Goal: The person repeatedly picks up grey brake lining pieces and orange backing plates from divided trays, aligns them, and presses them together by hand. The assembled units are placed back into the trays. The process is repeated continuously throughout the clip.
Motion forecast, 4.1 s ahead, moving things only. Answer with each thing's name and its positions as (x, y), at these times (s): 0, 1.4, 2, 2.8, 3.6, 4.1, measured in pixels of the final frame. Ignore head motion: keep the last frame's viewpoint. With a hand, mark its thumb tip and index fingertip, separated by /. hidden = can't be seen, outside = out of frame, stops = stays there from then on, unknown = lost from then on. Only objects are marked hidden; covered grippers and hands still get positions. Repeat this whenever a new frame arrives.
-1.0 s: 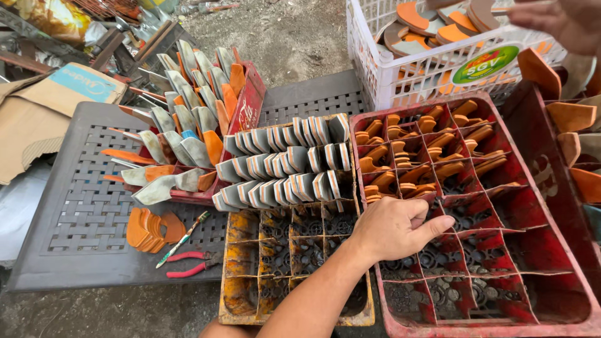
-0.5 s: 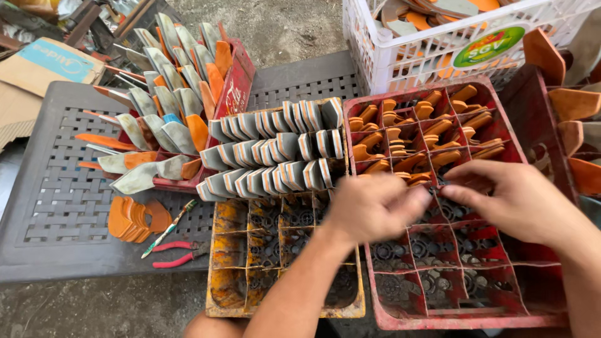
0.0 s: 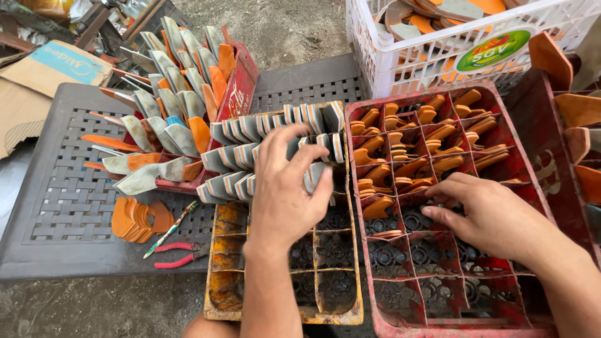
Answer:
grey curved brake lining with orange edge: (320, 176) (340, 184) (423, 225) (355, 146) (382, 166) (408, 189)
grey curved brake lining: (310, 179) (322, 238) (322, 196) stops
orange backing plate: (386, 234) (386, 234) (386, 234) (379, 232) (430, 182) (429, 171)
left hand: (329, 171)/(321, 152) (343, 200)/(344, 167) (438, 286)/(419, 197) (367, 166)/(374, 149) (386, 178)/(410, 170) (414, 207)/(428, 199)
right hand: (424, 213)/(428, 192) (425, 210)/(425, 189) (425, 242)/(427, 186) (386, 235)/(386, 224) (439, 189)/(432, 158) (433, 181)/(441, 173)

